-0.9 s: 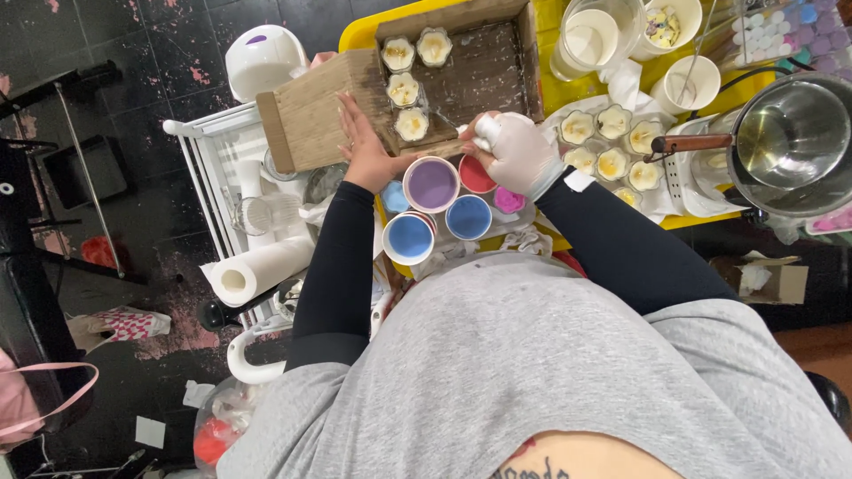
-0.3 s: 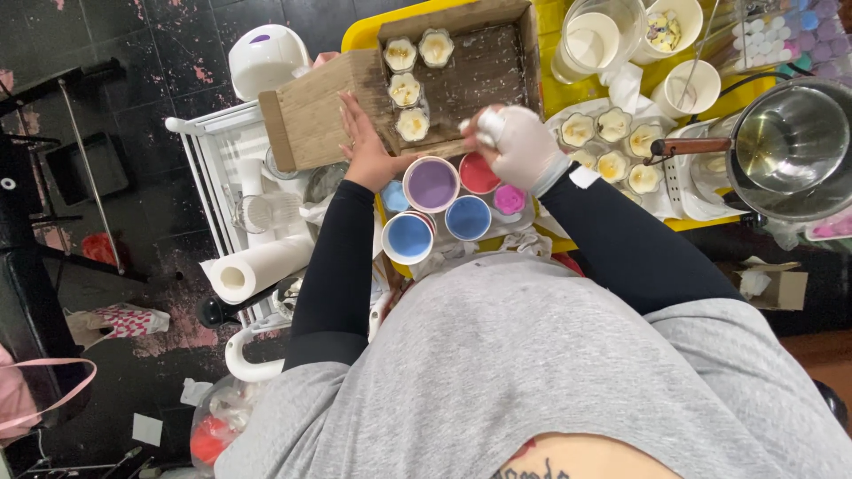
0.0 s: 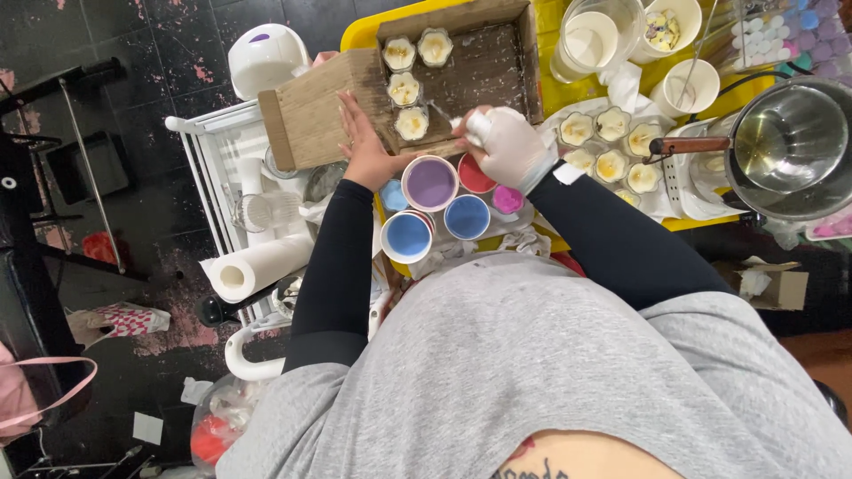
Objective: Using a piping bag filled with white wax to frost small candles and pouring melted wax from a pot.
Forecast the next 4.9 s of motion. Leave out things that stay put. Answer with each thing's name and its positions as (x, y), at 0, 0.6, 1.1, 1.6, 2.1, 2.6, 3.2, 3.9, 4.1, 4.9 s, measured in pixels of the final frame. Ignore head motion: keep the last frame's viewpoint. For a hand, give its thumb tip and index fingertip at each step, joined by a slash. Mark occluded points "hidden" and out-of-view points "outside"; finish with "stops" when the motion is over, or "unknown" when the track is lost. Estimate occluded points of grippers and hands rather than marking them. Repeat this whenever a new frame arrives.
small metal spatula with white tissue wad: (459, 124) (460, 127) (455, 115) (498, 112) (516, 131) (522, 131) (531, 114) (540, 117) (536, 126) (538, 128)
cream candle in flower-shaped glass: (403, 89) (403, 89) (403, 89) (403, 89) (403, 89) (403, 89) (442, 63) (423, 87) (419, 92) (409, 100)
left hand: (423, 157)/(337, 95) (422, 155)/(336, 93) (422, 155)/(335, 93) (408, 139)/(344, 81) (393, 88)/(408, 88) (387, 72)/(390, 67) (449, 94)/(450, 43) (433, 114)/(427, 67) (430, 119)/(423, 71) (422, 122)/(413, 79)
right hand: (461, 144)/(461, 132) (466, 149)/(464, 138) (461, 135)/(460, 125) (495, 130)/(498, 119) (515, 143)/(519, 134) (521, 145)/(525, 136) (517, 129)/(521, 121) (523, 130)/(532, 125) (518, 133)/(524, 130) (520, 135)/(528, 136)

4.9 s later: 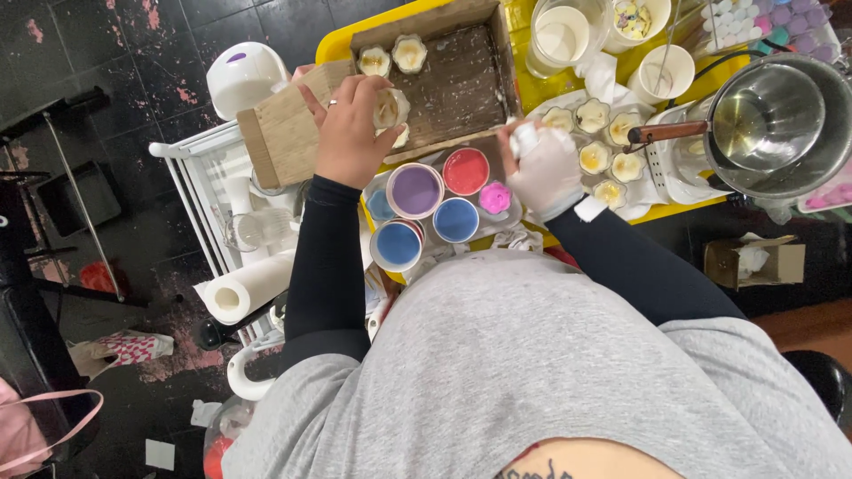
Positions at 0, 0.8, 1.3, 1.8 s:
small metal spatula with white tissue wad: (516, 128) (516, 130) (501, 135) (483, 90)
right hand: (499, 136)/(507, 136) (502, 135)/(511, 138) (491, 143)/(498, 137) (478, 110)/(483, 101)

